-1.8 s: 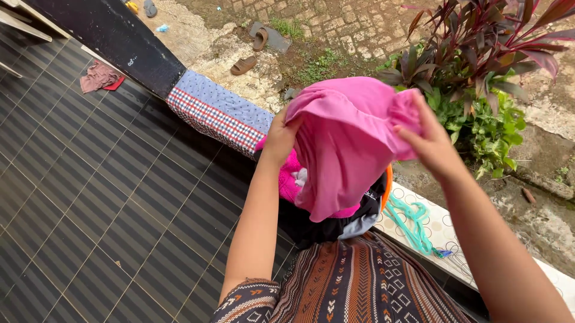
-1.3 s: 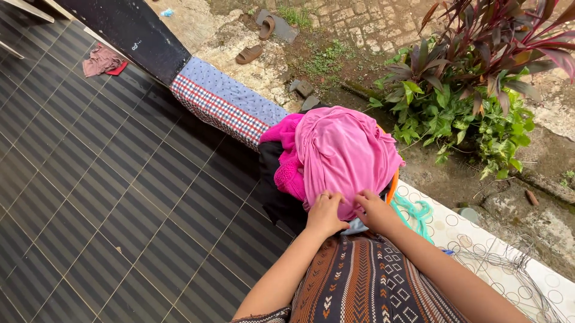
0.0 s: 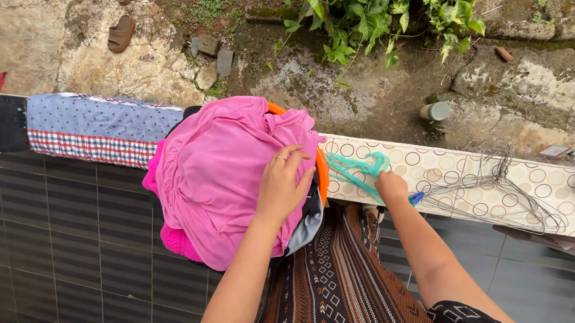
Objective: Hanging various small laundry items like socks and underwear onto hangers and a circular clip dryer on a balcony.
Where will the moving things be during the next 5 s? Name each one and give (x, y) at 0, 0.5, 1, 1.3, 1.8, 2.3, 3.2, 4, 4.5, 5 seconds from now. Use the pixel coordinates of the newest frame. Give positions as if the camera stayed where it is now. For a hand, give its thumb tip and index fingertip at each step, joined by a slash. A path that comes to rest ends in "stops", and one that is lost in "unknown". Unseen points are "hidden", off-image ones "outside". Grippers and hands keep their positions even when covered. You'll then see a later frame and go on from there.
light pink ruffled garment: (235, 175) (235, 175) (225, 185) (232, 175) (202, 207) (183, 221) (184, 226) (159, 306) outside outside
teal plastic hanger: (364, 170) (386, 161) (286, 164) (294, 153) (261, 232) (207, 242) (221, 206) (164, 264) (204, 293) hidden
left hand: (312, 171)/(308, 161) (268, 250)/(248, 222) (251, 239)/(238, 232) (260, 217)/(250, 208) (203, 199)/(201, 202) (180, 235)/(178, 225) (104, 280)/(121, 267) outside outside unknown
right hand: (380, 182)/(384, 181) (399, 172)/(398, 170) (286, 196)/(282, 196) (297, 191)/(292, 188) (244, 249)/(240, 245) (203, 236)/(191, 240) (252, 201)/(236, 203) (192, 254)/(185, 259) (293, 247)/(275, 255) outside

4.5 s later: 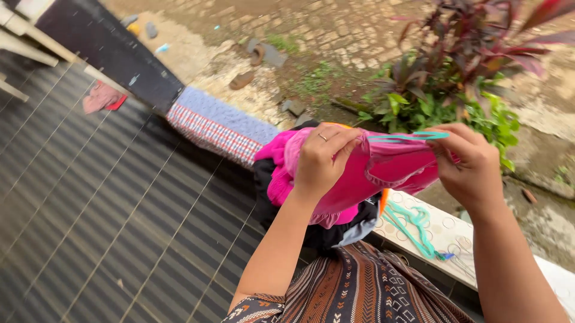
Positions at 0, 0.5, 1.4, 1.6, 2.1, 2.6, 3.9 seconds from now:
light pink ruffled garment: (377, 170) outside outside outside outside outside outside
teal plastic hanger: (404, 137) outside outside outside outside outside outside
left hand: (358, 140)/(361, 136) outside outside outside outside outside outside
right hand: (438, 142)/(429, 142) outside outside outside outside outside outside

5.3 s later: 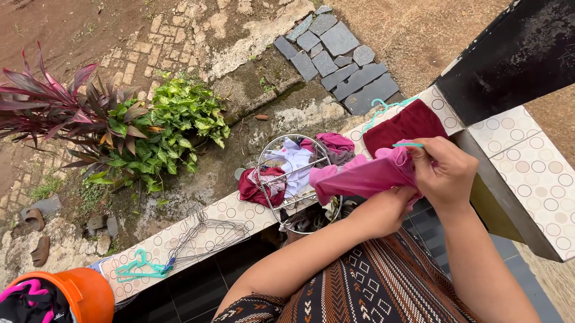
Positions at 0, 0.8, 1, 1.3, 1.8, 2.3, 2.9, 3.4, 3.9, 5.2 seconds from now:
light pink ruffled garment: (368, 175) (399, 144) (401, 141) (395, 140) (405, 173) (477, 176) (419, 146) (438, 159) (333, 218) (325, 240)
teal plastic hanger: (391, 160) (384, 131) (387, 141) (379, 125) (444, 184) (495, 154) (445, 132) (417, 155) (325, 185) (326, 213)
left hand: (407, 208)/(413, 192) (369, 141)/(365, 142) (376, 148)/(368, 151) (365, 135)/(363, 138) (439, 198)/(436, 191) (405, 197)/(409, 198) (422, 140)/(417, 140) (399, 165)/(394, 169) (294, 198)/(301, 196) (294, 219)/(279, 221)
right hand: (414, 141)/(407, 141) (420, 137)/(434, 147) (407, 143)/(415, 149) (367, 173)/(376, 178) (465, 179)/(458, 180) (510, 139)/(501, 138) (455, 125)/(460, 119) (417, 187)/(427, 187) (332, 241)/(330, 245) (325, 304)/(319, 291)

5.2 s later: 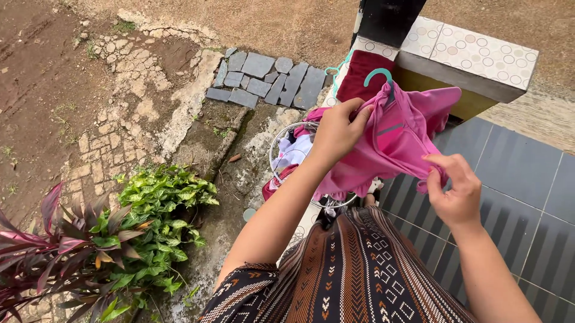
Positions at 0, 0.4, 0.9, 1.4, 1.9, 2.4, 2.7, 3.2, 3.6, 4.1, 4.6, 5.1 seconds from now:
light pink ruffled garment: (391, 139) (383, 129) (399, 150) (431, 183) (428, 143) (390, 91) (360, 92) (358, 97) (358, 97) (358, 97) hidden hidden
teal plastic hanger: (385, 100) (374, 93) (406, 120) (446, 150) (448, 133) (371, 62) (336, 80) (336, 80) (336, 80) (336, 80) hidden hidden
left hand: (371, 107)/(360, 123) (364, 97)/(358, 113) (389, 128)/(376, 137) (425, 156)/(408, 163) (399, 150)/(402, 143) (362, 90)/(359, 90) (322, 105)/(315, 100) (385, 146)/(387, 141) (394, 197)/(398, 195) outside outside outside
right hand: (435, 170)/(425, 160) (397, 199)/(397, 196) (451, 172)/(461, 160) (449, 176)/(463, 149) (454, 128)/(451, 119) (392, 61)/(395, 40) (363, 119)/(358, 111) (415, 156)/(413, 153) (423, 238)/(429, 230) outside outside outside

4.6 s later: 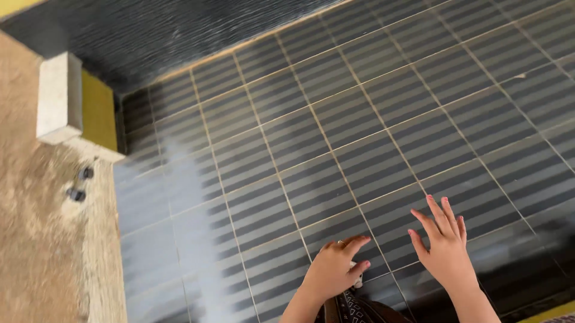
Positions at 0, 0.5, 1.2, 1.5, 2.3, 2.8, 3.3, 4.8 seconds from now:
left hand: (364, 263)/(367, 241) (446, 208)/(457, 190) (532, 158)/(546, 153) outside outside outside outside outside
right hand: (413, 235)/(414, 215) (564, 258)/outside outside outside outside outside outside outside

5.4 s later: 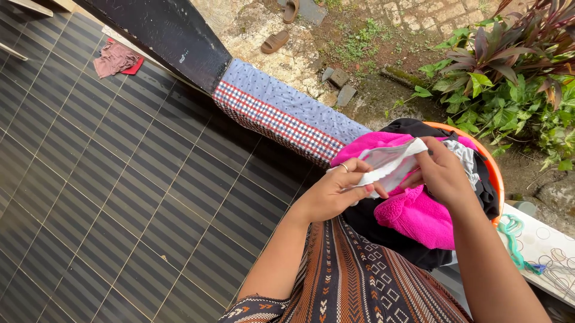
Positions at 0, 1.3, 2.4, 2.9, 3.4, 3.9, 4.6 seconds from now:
small white underwear: (391, 166) (290, 149) (347, 222) outside outside outside outside
left hand: (372, 189)/(382, 197) (288, 149)/(303, 145) (308, 203)/(321, 205) (442, 305)/(449, 299) outside outside outside
right hand: (418, 153)/(405, 150) (399, 171)/(405, 156) (406, 238)/(410, 234) outside outside outside outside

